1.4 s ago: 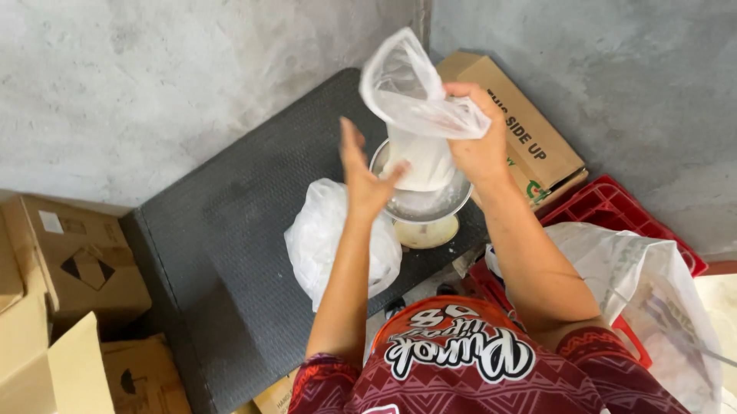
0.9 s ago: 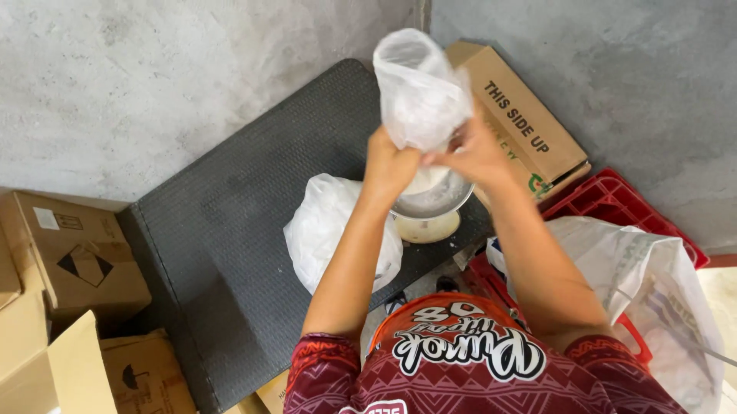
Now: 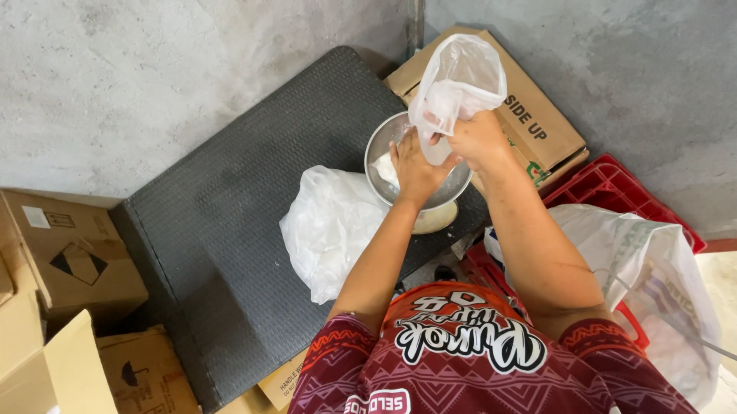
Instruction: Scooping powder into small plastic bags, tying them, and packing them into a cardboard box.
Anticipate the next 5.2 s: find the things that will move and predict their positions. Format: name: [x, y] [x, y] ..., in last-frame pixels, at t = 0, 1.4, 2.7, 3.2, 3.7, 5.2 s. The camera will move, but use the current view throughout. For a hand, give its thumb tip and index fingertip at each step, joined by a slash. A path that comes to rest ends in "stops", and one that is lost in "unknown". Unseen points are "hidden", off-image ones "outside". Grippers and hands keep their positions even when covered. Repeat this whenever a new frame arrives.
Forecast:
small plastic bag of white powder: [424, 149] [425, 179] [430, 181] [478, 157] [440, 190] [424, 145]
left hand: [459, 155]/[423, 129] [436, 162]/[431, 165] [437, 165]/[436, 162] [461, 144]/[483, 143] [429, 162]/[434, 163] [412, 156]/[397, 133]
right hand: [426, 117]/[427, 109] [430, 175]/[426, 142] [473, 131]/[459, 135] [424, 203]/[416, 227] [469, 152]/[465, 155] [426, 163]/[428, 159]

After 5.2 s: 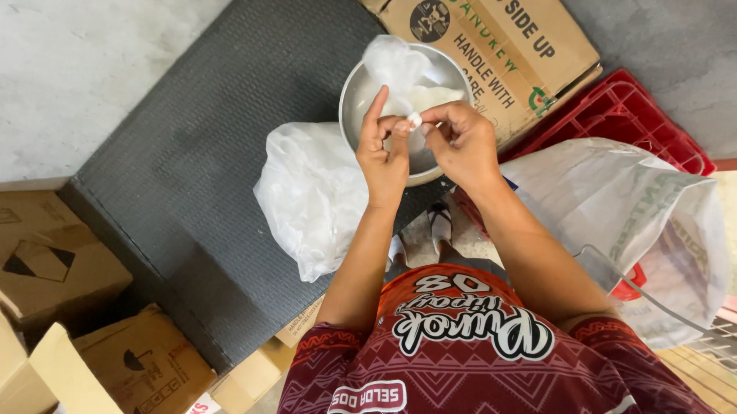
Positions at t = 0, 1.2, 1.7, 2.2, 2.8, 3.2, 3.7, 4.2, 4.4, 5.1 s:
small plastic bag of white powder: [421, 103] [431, 109] [420, 126] [316, 278] outside outside outside outside outside outside
left hand: [407, 122]/[386, 90] [411, 130]/[394, 92] [394, 139]/[403, 116] [282, 308]/[278, 297] outside outside outside outside outside outside
right hand: [424, 127]/[427, 122] [441, 132]/[453, 75] [439, 133]/[431, 115] [329, 264]/[309, 265] outside outside outside outside outside outside

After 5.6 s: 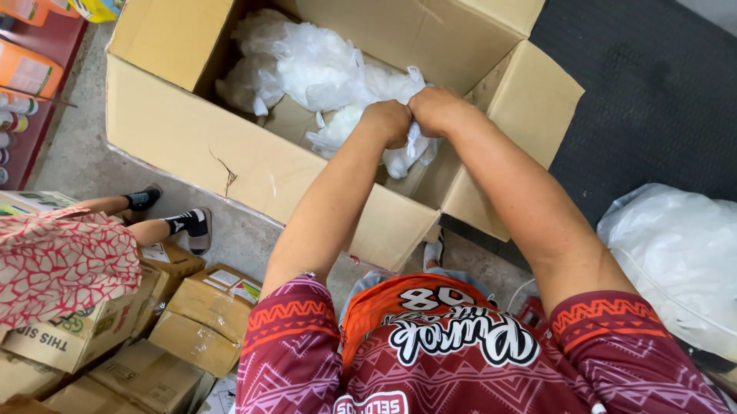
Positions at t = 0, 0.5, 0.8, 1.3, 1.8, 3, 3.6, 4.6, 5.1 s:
left hand: [393, 138]/[400, 130] [400, 138]/[405, 121] [406, 143]/[400, 122] [408, 142]/[403, 123] [487, 192]/[498, 169] [735, 386]/outside [705, 273]/[727, 244] [732, 266]/outside outside
right hand: [432, 126]/[421, 122] [435, 138]/[414, 109] [439, 140]/[424, 101] [430, 120]/[426, 94] [522, 197]/[527, 183] [729, 408]/outside [702, 293]/[716, 281] [704, 299]/[729, 278] outside

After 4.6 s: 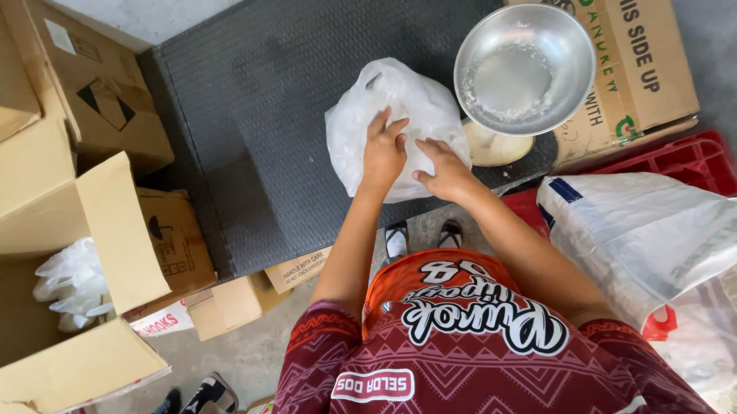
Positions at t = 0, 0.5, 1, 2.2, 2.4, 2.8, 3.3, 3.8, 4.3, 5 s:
empty translucent plastic bag: hidden [358, 112] [397, 161] [401, 175] [405, 181] [405, 177] [463, 147] [512, 127] [517, 107] [510, 100]
left hand: [402, 137]/[406, 121] [340, 123]/[347, 115] [366, 176]/[365, 186] [405, 170]/[392, 150] [381, 167]/[384, 156] [371, 176]/[378, 157] [399, 143]/[406, 120] [451, 119]/[454, 105] [449, 96]/[450, 64] [462, 120]/[471, 51]
right hand: [415, 175]/[418, 139] [428, 165]/[434, 127] [408, 145]/[418, 107] [419, 164]/[407, 151] [422, 159]/[412, 152] [460, 174]/[446, 148] [521, 148]/[521, 133] [592, 114]/[588, 109] [617, 91]/[598, 86] [544, 129]/[554, 108]

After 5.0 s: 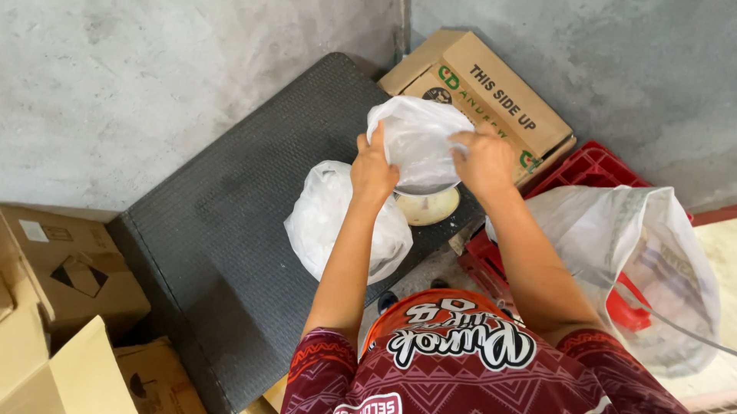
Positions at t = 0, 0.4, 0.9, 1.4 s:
empty translucent plastic bag: [419, 144] [404, 139] [405, 133] [416, 138]
left hand: [392, 170]/[376, 122] [392, 174]/[378, 128] [424, 180]/[405, 182] [416, 197]/[407, 174]
right hand: [454, 154]/[452, 138] [432, 168]/[427, 113] [429, 154]/[424, 122] [418, 164]/[406, 154]

